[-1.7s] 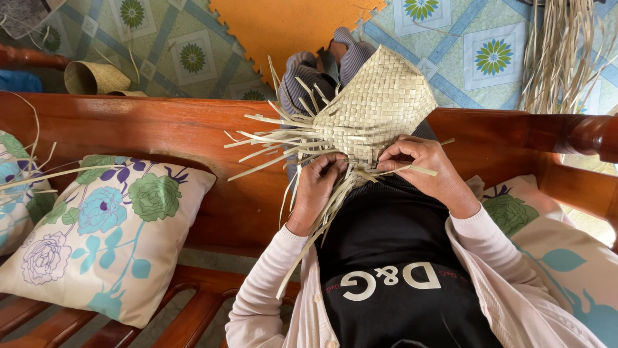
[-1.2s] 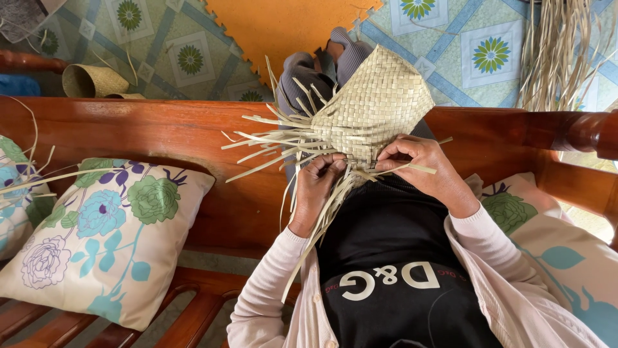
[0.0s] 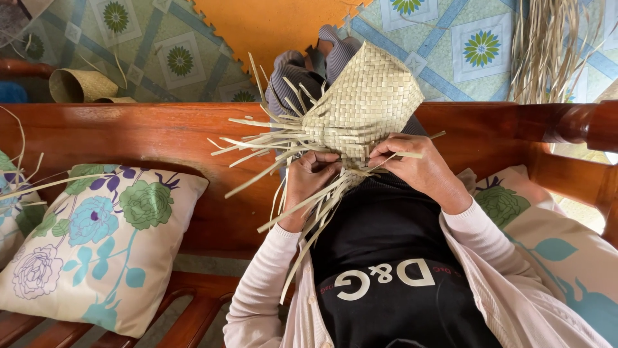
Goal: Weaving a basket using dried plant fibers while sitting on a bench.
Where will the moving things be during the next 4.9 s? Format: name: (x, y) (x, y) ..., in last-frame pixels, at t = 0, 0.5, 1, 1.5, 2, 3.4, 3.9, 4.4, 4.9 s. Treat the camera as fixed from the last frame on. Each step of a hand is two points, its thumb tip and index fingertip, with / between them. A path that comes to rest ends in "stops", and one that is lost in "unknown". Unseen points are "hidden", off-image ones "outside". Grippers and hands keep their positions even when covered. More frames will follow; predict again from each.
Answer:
left hand: (343, 163)/(336, 154) (343, 162)/(337, 150) (344, 164)/(341, 152) (343, 165)/(332, 146) (343, 167)/(336, 143) (328, 214)/(314, 191) (349, 168)/(325, 144) (334, 165)/(319, 152) (333, 163)/(317, 148)
right hand: (366, 164)/(372, 159) (370, 165)/(377, 161) (370, 164)/(375, 157) (369, 166)/(375, 161) (376, 165)/(378, 162) (370, 153)/(364, 143) (358, 158)/(358, 151) (360, 159)/(354, 153) (372, 164)/(358, 156)

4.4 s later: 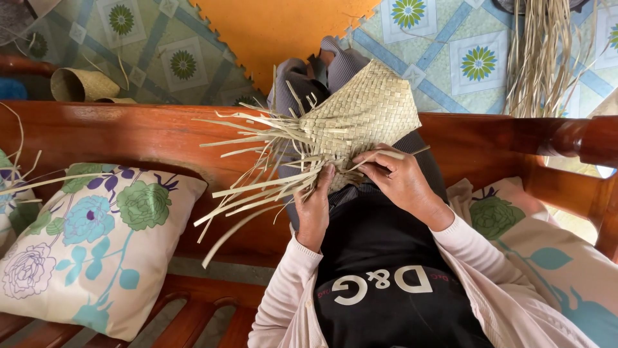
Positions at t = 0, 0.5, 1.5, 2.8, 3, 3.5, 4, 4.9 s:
partly woven straw basket: (355, 118) (354, 117) (354, 117) (344, 150) (334, 159) (326, 163) (335, 157) (349, 160)
left hand: (332, 171)/(318, 157) (331, 169)/(316, 154) (342, 170)/(330, 155) (335, 186)/(333, 170) (338, 183)/(334, 175) (330, 184)/(321, 189) (341, 178)/(326, 186) (337, 172)/(327, 145)
right hand: (359, 165)/(353, 159) (370, 171)/(356, 163) (373, 168)/(356, 155) (340, 165)/(335, 160) (305, 178)/(308, 165) (312, 176)/(308, 156) (317, 177)/(319, 161) (308, 142)/(311, 141)

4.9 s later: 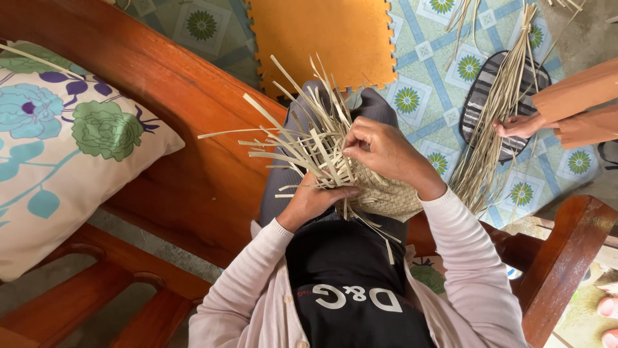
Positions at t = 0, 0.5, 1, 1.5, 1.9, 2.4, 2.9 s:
partly woven straw basket: (372, 182) (363, 171) (360, 169) (357, 172) (360, 168) (364, 169) (368, 177)
left hand: (357, 187)/(355, 162) (352, 187)/(349, 176) (351, 191)/(344, 176) (318, 180)/(311, 163) (322, 184)/(305, 166) (339, 174)/(336, 167) (340, 176)/(341, 170)
right hand: (345, 151)/(348, 151) (353, 177)/(354, 169) (352, 175)/(352, 168) (354, 171)/(354, 161) (353, 171)/(355, 163) (346, 179)/(350, 173) (332, 169)/(339, 166)

